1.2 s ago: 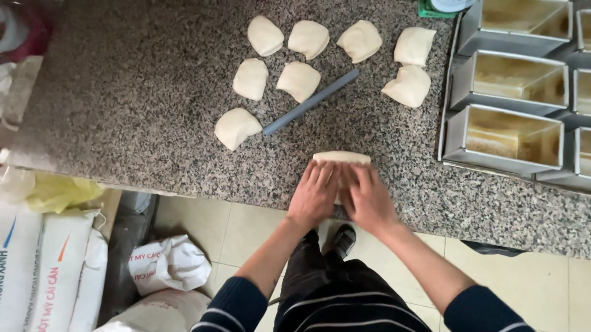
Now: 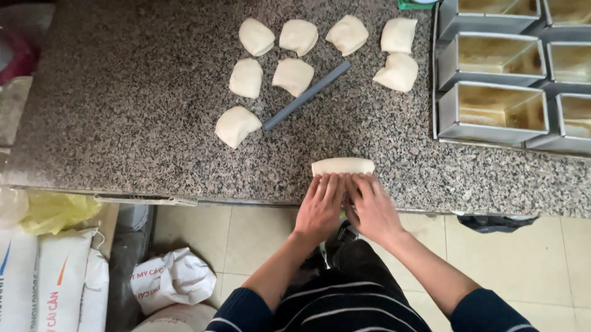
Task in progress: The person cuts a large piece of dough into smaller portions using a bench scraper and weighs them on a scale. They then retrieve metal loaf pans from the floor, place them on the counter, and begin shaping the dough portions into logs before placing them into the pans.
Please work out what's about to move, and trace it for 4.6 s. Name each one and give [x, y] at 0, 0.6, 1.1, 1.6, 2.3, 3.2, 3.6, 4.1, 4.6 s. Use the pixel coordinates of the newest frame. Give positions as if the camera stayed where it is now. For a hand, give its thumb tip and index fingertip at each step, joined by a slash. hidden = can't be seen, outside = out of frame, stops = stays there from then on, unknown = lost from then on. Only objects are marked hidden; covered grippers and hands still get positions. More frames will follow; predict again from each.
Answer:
rolled dough log: [343, 167] [343, 176] [343, 181] [341, 196] [382, 173] [489, 118] [483, 120] stops
pale dough portion: [236, 125] [236, 125] [236, 125] [236, 125] [236, 125] [236, 125] [236, 125] [238, 127] [244, 137]
left hand: [336, 199]/[342, 176] [341, 206]/[344, 184] [342, 210]/[343, 189] [340, 229]/[341, 215] [384, 191]/[392, 142] [470, 116]/[483, 122] [359, 75]/[367, 64] [221, 132]/[211, 122] [252, 136]/[241, 125]
right hand: [344, 204]/[345, 180] [343, 210]/[347, 184] [347, 214]/[349, 194] [344, 232]/[345, 217] [382, 192]/[395, 156] [502, 161]/[499, 155] [405, 162]/[397, 160] [325, 149]/[318, 146] [312, 162]/[309, 156]

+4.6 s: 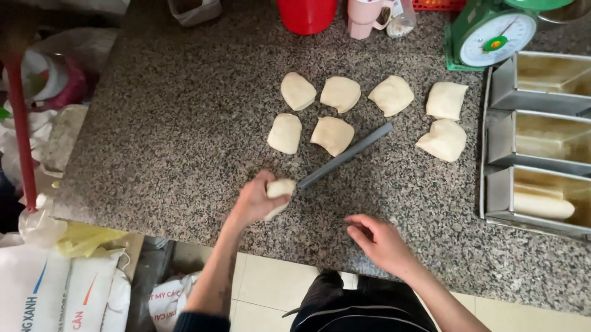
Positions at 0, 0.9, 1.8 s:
pale dough portion: [278, 196] [404, 205] [422, 199]
left hand: [287, 198]/[276, 183] [407, 176]/[408, 178] [420, 176]/[413, 183]
right hand: [348, 232]/[343, 222] [425, 178]/[410, 168] [425, 179]/[424, 189]

